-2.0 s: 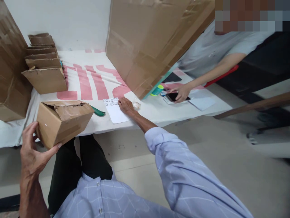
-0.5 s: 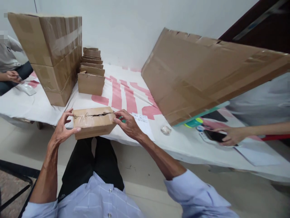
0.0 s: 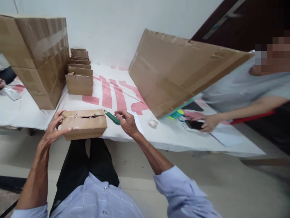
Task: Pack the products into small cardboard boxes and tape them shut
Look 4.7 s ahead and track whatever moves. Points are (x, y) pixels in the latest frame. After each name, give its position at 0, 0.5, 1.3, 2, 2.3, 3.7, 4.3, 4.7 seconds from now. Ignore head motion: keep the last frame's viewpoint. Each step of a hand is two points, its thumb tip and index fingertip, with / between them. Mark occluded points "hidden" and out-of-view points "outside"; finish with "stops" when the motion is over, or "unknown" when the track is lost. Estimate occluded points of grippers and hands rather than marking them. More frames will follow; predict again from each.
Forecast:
small cardboard box: (84, 124) (85, 125) (85, 128) (83, 129) (84, 129) (91, 127) (92, 124) (89, 124)
green utility knife: (113, 118) (110, 116) (92, 114) (87, 114) (86, 114) (128, 110) (115, 119) (115, 120)
left hand: (72, 128)/(70, 119) (73, 129)/(71, 116) (76, 133)/(73, 121) (76, 134)/(74, 121) (76, 134)/(74, 121) (81, 134)/(78, 116) (81, 134)/(76, 111) (83, 138)/(76, 111)
right hand: (116, 115)/(114, 115) (114, 120)/(114, 119) (86, 116)/(89, 120) (81, 116)/(86, 117) (82, 116)/(87, 117) (127, 110)/(128, 112) (115, 108)/(111, 108) (96, 127)/(96, 124)

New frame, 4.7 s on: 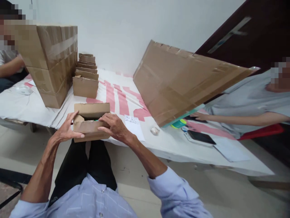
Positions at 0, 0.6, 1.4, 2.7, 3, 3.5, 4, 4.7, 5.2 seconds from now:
green can: (96, 122) (96, 122) (96, 122) (91, 127) (92, 126) (90, 119) stops
left hand: (85, 136)/(80, 110) (81, 137)/(79, 113) (85, 139)/(79, 112) (81, 145)/(76, 115) (85, 141)/(79, 115) (83, 132)/(84, 129) (85, 131)/(85, 132) (78, 123)/(78, 127) (87, 127)/(86, 127)
right hand: (98, 127)/(98, 124) (101, 140)/(102, 141) (106, 121)/(105, 116) (99, 130)/(94, 123) (97, 128)/(94, 123) (91, 126)/(88, 127) (83, 126)/(81, 128) (83, 132)/(81, 134) (100, 132)/(97, 135)

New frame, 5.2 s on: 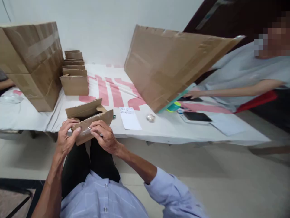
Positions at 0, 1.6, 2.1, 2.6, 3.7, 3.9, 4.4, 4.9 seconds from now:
wad of clear tape: (150, 117) (150, 117) (151, 113) (150, 117) (101, 165) (101, 166) (101, 168) (98, 157)
right hand: (91, 131)/(89, 134) (156, 112)/(160, 113) (153, 112)/(156, 112) (152, 116)/(155, 117) (105, 162)/(109, 159) (106, 163)/(106, 157) (103, 160)/(103, 160) (109, 157)/(97, 153)

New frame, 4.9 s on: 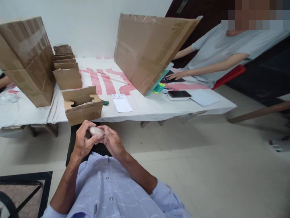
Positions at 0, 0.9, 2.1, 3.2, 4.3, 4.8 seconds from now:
small cardboard box: (82, 106) (82, 106) (82, 106) (82, 106) (84, 104) (85, 111)
wad of clear tape: (96, 131) (101, 127) hidden hidden (137, 94) (137, 94)
green can: (87, 101) (87, 101) (87, 101) (87, 101) (87, 101) (82, 110)
left hand: (102, 134)/(97, 128) (105, 137)/(94, 116) (115, 137)/(106, 132) (80, 120)/(77, 111) (70, 108)/(66, 105) (78, 117)/(69, 102)
right hand: (104, 128)/(95, 130) (105, 129)/(97, 122) (104, 135)/(106, 137) unknown

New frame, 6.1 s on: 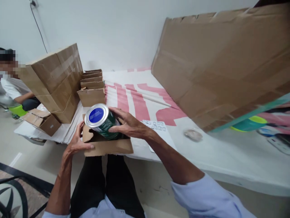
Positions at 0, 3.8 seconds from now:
green can: (103, 122) (83, 95)
left hand: (95, 147)/(86, 120) (81, 98)/(82, 95)

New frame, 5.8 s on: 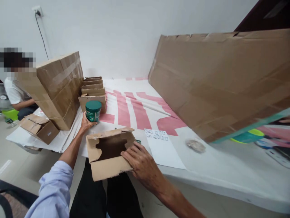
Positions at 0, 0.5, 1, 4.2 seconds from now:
small cardboard box: (111, 153) (113, 156) (113, 155) (91, 110)
green utility knife: (137, 141) (137, 141) (137, 141) (121, 139)
green can: (93, 112) (94, 103) (95, 99) hidden
left hand: (98, 123)/(89, 113) (98, 112)/(92, 104) (99, 108)/(94, 105) (38, 135)/(23, 132)
right hand: (130, 161)/(119, 157) (132, 159)/(121, 155) (131, 157)/(121, 154) (124, 142)/(125, 136)

